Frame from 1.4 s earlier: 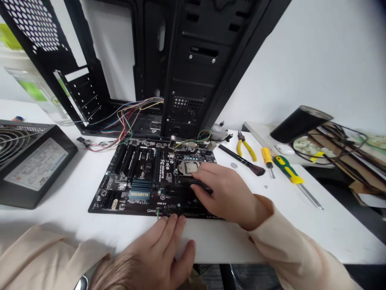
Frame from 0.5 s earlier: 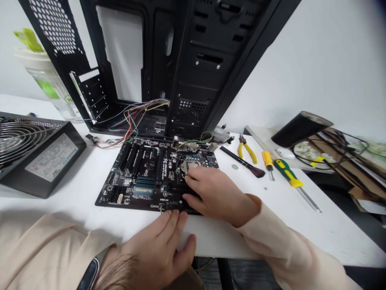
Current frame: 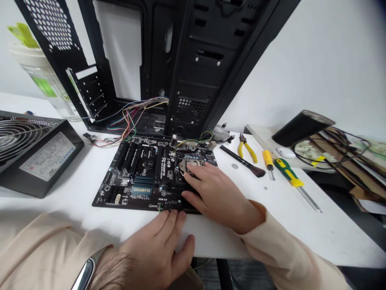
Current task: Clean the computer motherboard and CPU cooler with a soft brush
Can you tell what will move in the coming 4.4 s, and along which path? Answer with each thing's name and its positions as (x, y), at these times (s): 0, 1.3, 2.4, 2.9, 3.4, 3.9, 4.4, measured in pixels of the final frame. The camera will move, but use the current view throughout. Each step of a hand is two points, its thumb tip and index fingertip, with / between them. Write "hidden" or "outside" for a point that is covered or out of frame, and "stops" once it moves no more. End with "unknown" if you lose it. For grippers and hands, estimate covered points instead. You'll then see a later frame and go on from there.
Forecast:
right hand: (183, 188)/(182, 176) (183, 174)/(189, 167) (184, 173)/(188, 169) stops

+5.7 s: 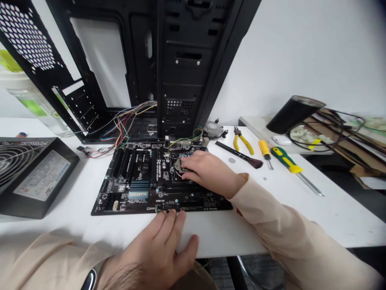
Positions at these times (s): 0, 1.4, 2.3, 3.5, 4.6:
right hand: (181, 176)/(183, 172) (205, 147)/(204, 150) (228, 159)/(230, 159) (166, 199)/(153, 185) (201, 159)/(208, 170)

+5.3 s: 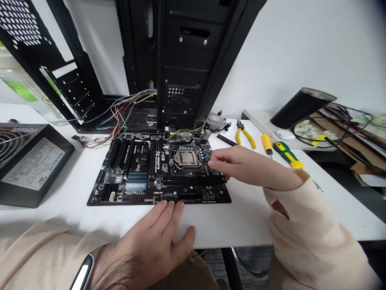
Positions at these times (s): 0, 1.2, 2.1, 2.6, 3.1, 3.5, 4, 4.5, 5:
silver coin cell battery: (229, 152) (229, 152) (229, 152) (230, 151) (231, 149) (227, 138) (154, 159) (150, 169) (142, 152)
right hand: (206, 161)/(223, 172) (208, 169)/(225, 177) (217, 168)/(216, 172) (226, 152)/(233, 157) (229, 148)/(236, 152) (226, 138)/(228, 140) (151, 166)/(154, 157) (149, 172)/(157, 162) (159, 178)/(153, 176)

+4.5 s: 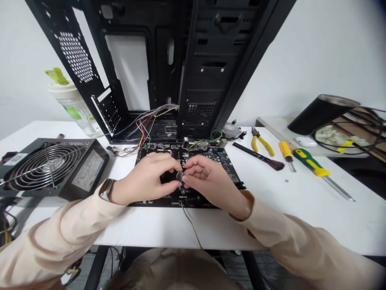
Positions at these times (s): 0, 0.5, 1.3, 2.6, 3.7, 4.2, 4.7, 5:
silver coin cell battery: (179, 176) (170, 160) (168, 165) hidden hidden hidden hidden hidden
left hand: (177, 178)/(180, 174) (169, 164)/(169, 161) (166, 168)/(167, 165) stops
right hand: (181, 178)/(185, 170) (187, 184)/(182, 182) (188, 194)/(178, 189) (168, 179)/(165, 169) (163, 182)/(165, 170) stops

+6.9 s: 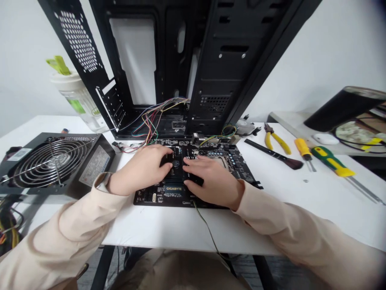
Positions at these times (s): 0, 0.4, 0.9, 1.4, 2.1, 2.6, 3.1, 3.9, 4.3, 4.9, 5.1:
black-handled soft brush: (273, 154) (273, 154) (273, 154) (273, 154) (273, 154) (266, 148) (278, 93) (183, 131) (185, 130) (232, 126) (213, 134)
left hand: (169, 166)/(173, 155) (159, 181)/(169, 157) (160, 178)/(168, 157) (163, 176)/(168, 158) (168, 166)/(166, 159) (168, 163)/(167, 148) (168, 165)/(168, 163) stops
right hand: (185, 179)/(179, 170) (185, 179)/(179, 169) (184, 179)/(179, 170) (184, 180)/(179, 163) (199, 165)/(191, 148) (268, 151)/(261, 152) (259, 105)/(261, 101) (184, 131)/(181, 135) (186, 129)/(184, 133) (226, 123)/(223, 128) (212, 136)/(208, 137)

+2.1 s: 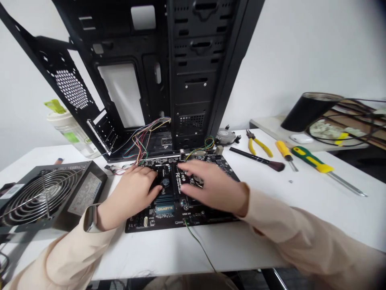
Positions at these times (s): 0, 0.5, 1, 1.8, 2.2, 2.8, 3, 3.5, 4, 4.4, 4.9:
black-handled soft brush: (257, 159) (250, 156) (233, 115) (168, 149) (170, 149) (205, 143) (193, 151) (208, 142) (215, 145) (215, 143) (223, 134)
left hand: (159, 184)/(157, 178) (159, 181)/(157, 166) (158, 183)/(159, 181) stops
right hand: (184, 180)/(177, 165) (252, 159)/(247, 159) (224, 123)/(224, 120) (170, 149)/(168, 153) (171, 147)/(170, 151) (201, 140)/(199, 145) (193, 152)/(191, 153) (209, 142)/(207, 144) (217, 141)/(215, 144) (215, 140)/(213, 143) (216, 136)/(214, 138)

